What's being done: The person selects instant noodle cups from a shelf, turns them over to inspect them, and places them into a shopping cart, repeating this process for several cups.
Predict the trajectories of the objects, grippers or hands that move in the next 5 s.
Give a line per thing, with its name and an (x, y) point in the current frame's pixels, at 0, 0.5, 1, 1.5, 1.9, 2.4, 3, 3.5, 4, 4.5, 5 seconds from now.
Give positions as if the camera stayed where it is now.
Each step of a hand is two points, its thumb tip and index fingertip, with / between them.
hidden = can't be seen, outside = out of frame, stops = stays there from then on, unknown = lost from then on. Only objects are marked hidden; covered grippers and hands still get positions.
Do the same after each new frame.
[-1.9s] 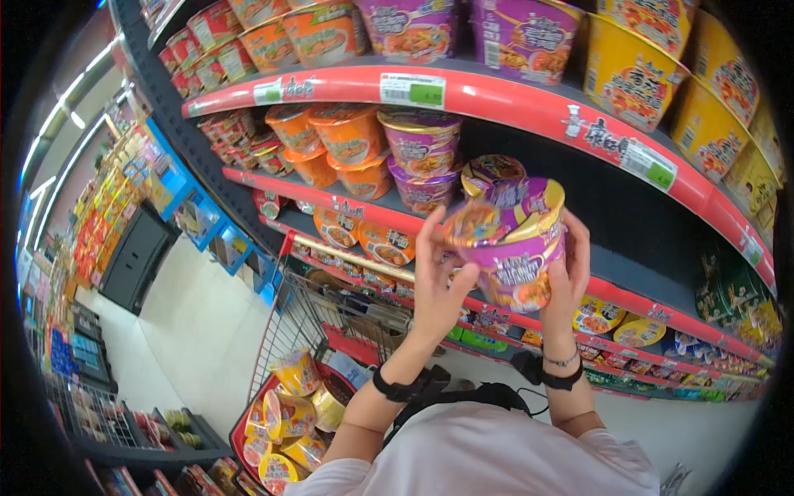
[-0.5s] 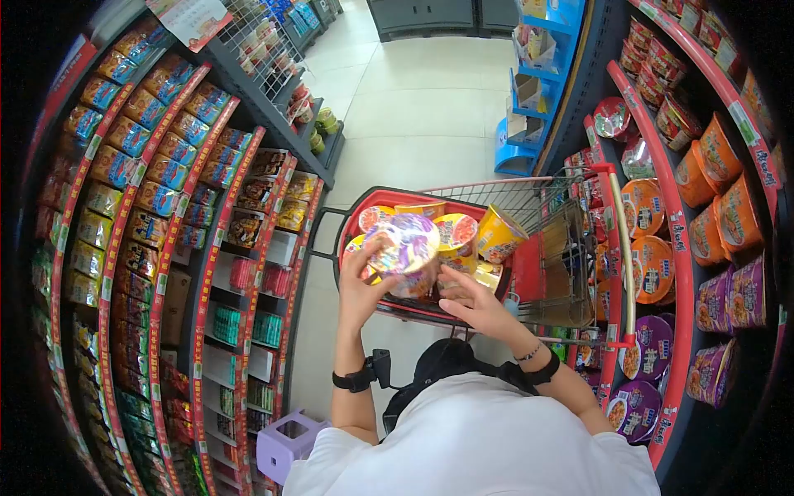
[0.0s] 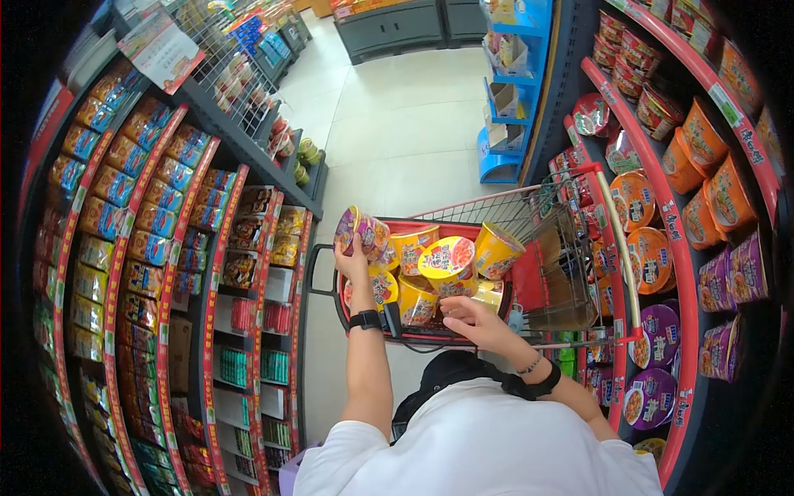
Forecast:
purple noodle cup: (721, 348) (721, 348) (721, 348) (725, 349) (723, 374) (655, 322) (553, 302) (536, 325) (578, 333) stops
purple noodle cup: (749, 268) (749, 268) (749, 268) (749, 268) (749, 268) (749, 268) (749, 268) (749, 268) (749, 268) (754, 310) (678, 310)
left hand: (354, 231)/(338, 237) (356, 226)/(347, 234) (448, 221)/(414, 203) (669, 369)/(684, 337) (679, 373)/(694, 339) (645, 312)/(649, 282) (551, 291)/(536, 279) (544, 304)/(531, 307) (638, 303)/(640, 288) (722, 327)/(733, 283) (664, 277)/(663, 240)
right hand: (445, 322)/(442, 305) (485, 302)/(483, 287) (638, 296)/(636, 287) (716, 362)/(739, 378) (720, 407)/(731, 402) (651, 345)/(674, 323) (545, 327)/(565, 309) (535, 338)/(544, 343) (711, 307)/(732, 317) (742, 324)/(767, 333) (689, 314)/(698, 292)

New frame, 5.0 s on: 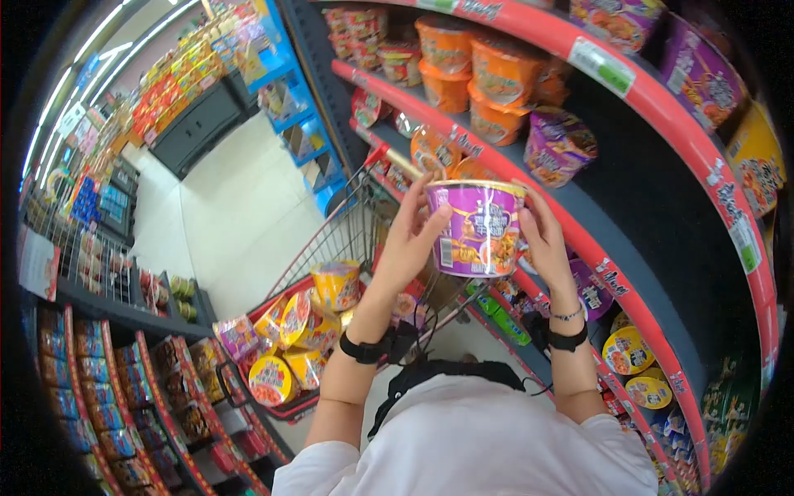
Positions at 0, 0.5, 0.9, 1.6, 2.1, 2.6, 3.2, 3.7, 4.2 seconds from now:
purple noodle cup: (476, 227) (371, 303) (398, 294) (425, 300) stops
purple noodle cup: (558, 146) (558, 146) (558, 146) (558, 146) (560, 165) (439, 272) (414, 288) (433, 288) (435, 288)
left hand: (445, 208)/(430, 175) (353, 304)/(331, 279) (412, 323)/(386, 298) (460, 257)/(452, 237) (479, 256)/(473, 227) (422, 269)/(393, 235) (393, 276)/(392, 270) (428, 300)/(414, 273) (428, 295)/(410, 268)
right hand: (517, 212)/(519, 183) (401, 271)/(391, 247) (428, 295)/(415, 282) (549, 190)/(575, 171) (588, 192)/(605, 173) (463, 253)/(467, 234) (436, 304)/(430, 283) (454, 299)/(455, 281) (473, 258)/(478, 243)

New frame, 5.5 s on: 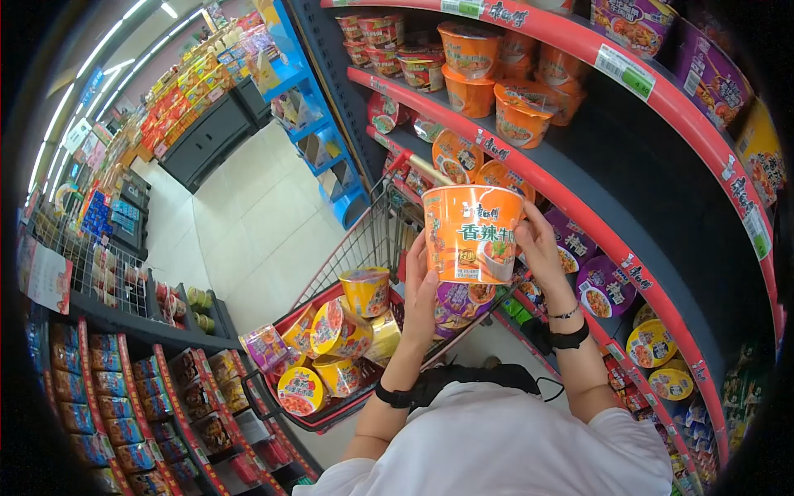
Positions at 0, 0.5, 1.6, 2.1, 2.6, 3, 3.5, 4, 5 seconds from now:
orange noodle cup: (471, 233) (402, 261) (402, 276) (394, 251) stops
orange noodle cup: (524, 114) (524, 114) (524, 114) (524, 114) (518, 114) (432, 230) (408, 243) (399, 235) hidden
left hand: (431, 266)/(425, 232) (375, 268)/(368, 253) (398, 288)/(390, 275) (434, 269)/(430, 251) (461, 261)/(451, 240) (401, 253)/(398, 238) (414, 265)/(403, 258) (422, 264)/(404, 255) (469, 228)/(460, 209)
right hand: (514, 226)/(509, 197) (431, 287)/(437, 223) (438, 301)/(439, 273) (522, 165)/(553, 136) (525, 148)/(548, 124) (456, 220)/(447, 196) (425, 227)/(427, 225) (426, 230)/(423, 222) (458, 58)/(502, 36)

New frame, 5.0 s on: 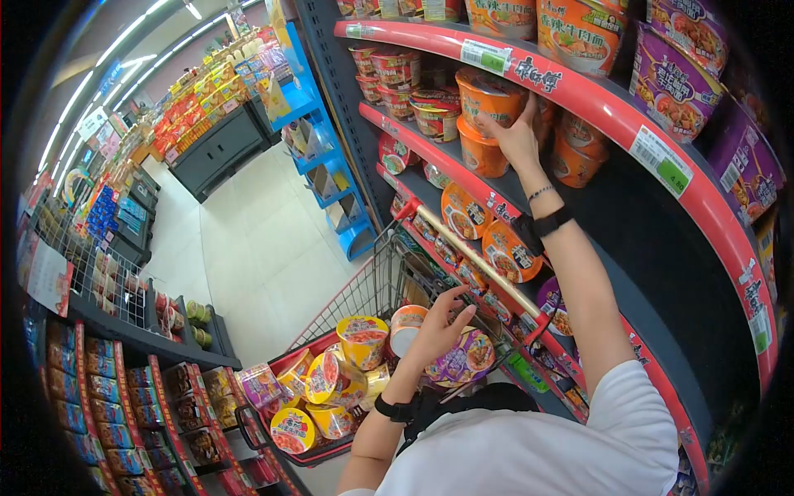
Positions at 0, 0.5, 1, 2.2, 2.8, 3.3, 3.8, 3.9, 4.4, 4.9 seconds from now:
orange noodle cup: (489, 100) (439, 197) (392, 285) hidden hidden hidden hidden hidden hidden hidden
orange noodle cup: (484, 149) (484, 149) (484, 149) (487, 139) (410, 287) (409, 294) (411, 319) (415, 319) (416, 306) (383, 289)
left hand: (473, 310)/(466, 286) (425, 287)/(397, 256) (388, 312)/(374, 295) (432, 311)/(426, 296) (404, 309)/(373, 283) (391, 318)/(372, 297) (399, 321)/(379, 294) (407, 319)/(390, 293) (397, 314)/(389, 294) (382, 295)/(383, 280)
right hand: (479, 117)/(529, 91) (480, 198)/(486, 161) (421, 262)/(427, 260) (489, 158)/(508, 137) (453, 259)/(436, 272) (445, 262)/(429, 287) (446, 292)/(422, 308) (450, 292)/(421, 306) (456, 293)/(426, 302) (414, 278)/(406, 277)

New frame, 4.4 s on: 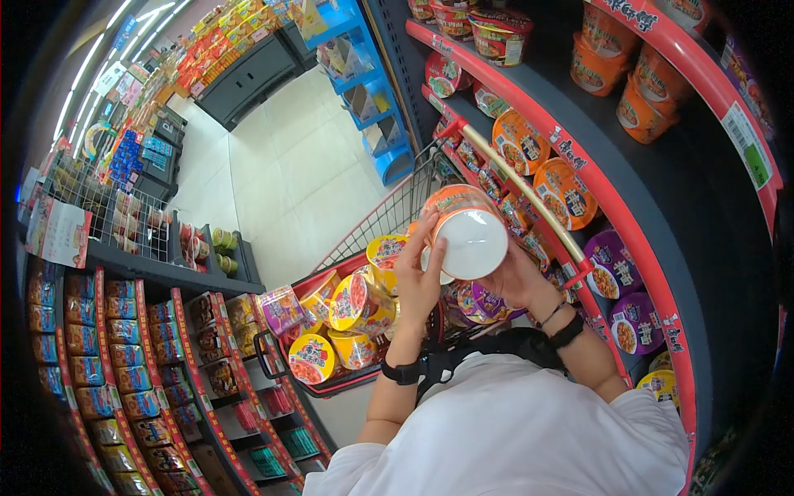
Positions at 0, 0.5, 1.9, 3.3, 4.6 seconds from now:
orange noodle cup: (464, 233) (425, 213) (446, 237) hidden hidden
orange noodle cup: (660, 78) (660, 78) (558, 193) (457, 207) (423, 215)
left hand: (444, 241)/(435, 216) (424, 219)/(426, 203) (515, 239)/(494, 190) (438, 230)/(427, 207) (523, 242)/(523, 224)
right hand: (508, 225)/(473, 231) (460, 204)/(451, 202) (598, 179)/(553, 176) (493, 203)/(481, 198) (668, 137)/(670, 125)

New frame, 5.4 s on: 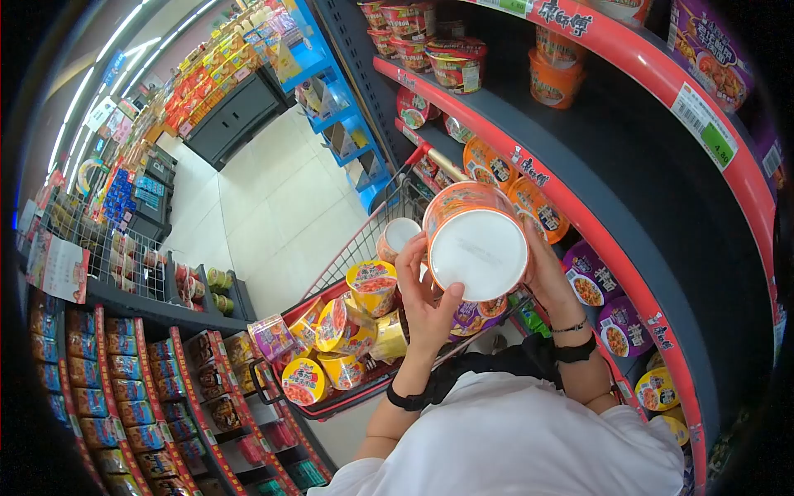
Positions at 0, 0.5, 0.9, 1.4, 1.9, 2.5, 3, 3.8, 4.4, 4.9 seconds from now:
orange noodle cup: (475, 243) (450, 222) (429, 250) stops
orange noodle cup: (560, 48) (560, 48) (560, 48) (560, 48) (555, 52) (568, 71) (565, 84) (390, 269) (399, 311) (396, 305)
orange noodle cup: (555, 82) (555, 82) (555, 82) (555, 82) (551, 80) (560, 115) (557, 130) stops
left hand: (464, 281)/(423, 239) (455, 277)/(413, 241) (427, 275)/(404, 257) (446, 264)/(434, 246) (486, 257)/(480, 233) (509, 267)/(508, 245) (516, 282)/(514, 253) (377, 288)/(348, 265) (406, 333)/(395, 330) (402, 321)/(378, 305)
right hand: (529, 221)/(502, 221) (506, 221)/(491, 213) (443, 252)/(445, 243) (499, 168)/(498, 155) (535, 56)/(562, 40) (564, 116)/(604, 81) (552, 111)/(595, 81) (432, 233)/(401, 272) (412, 281)/(411, 280) (479, 192)/(485, 167)

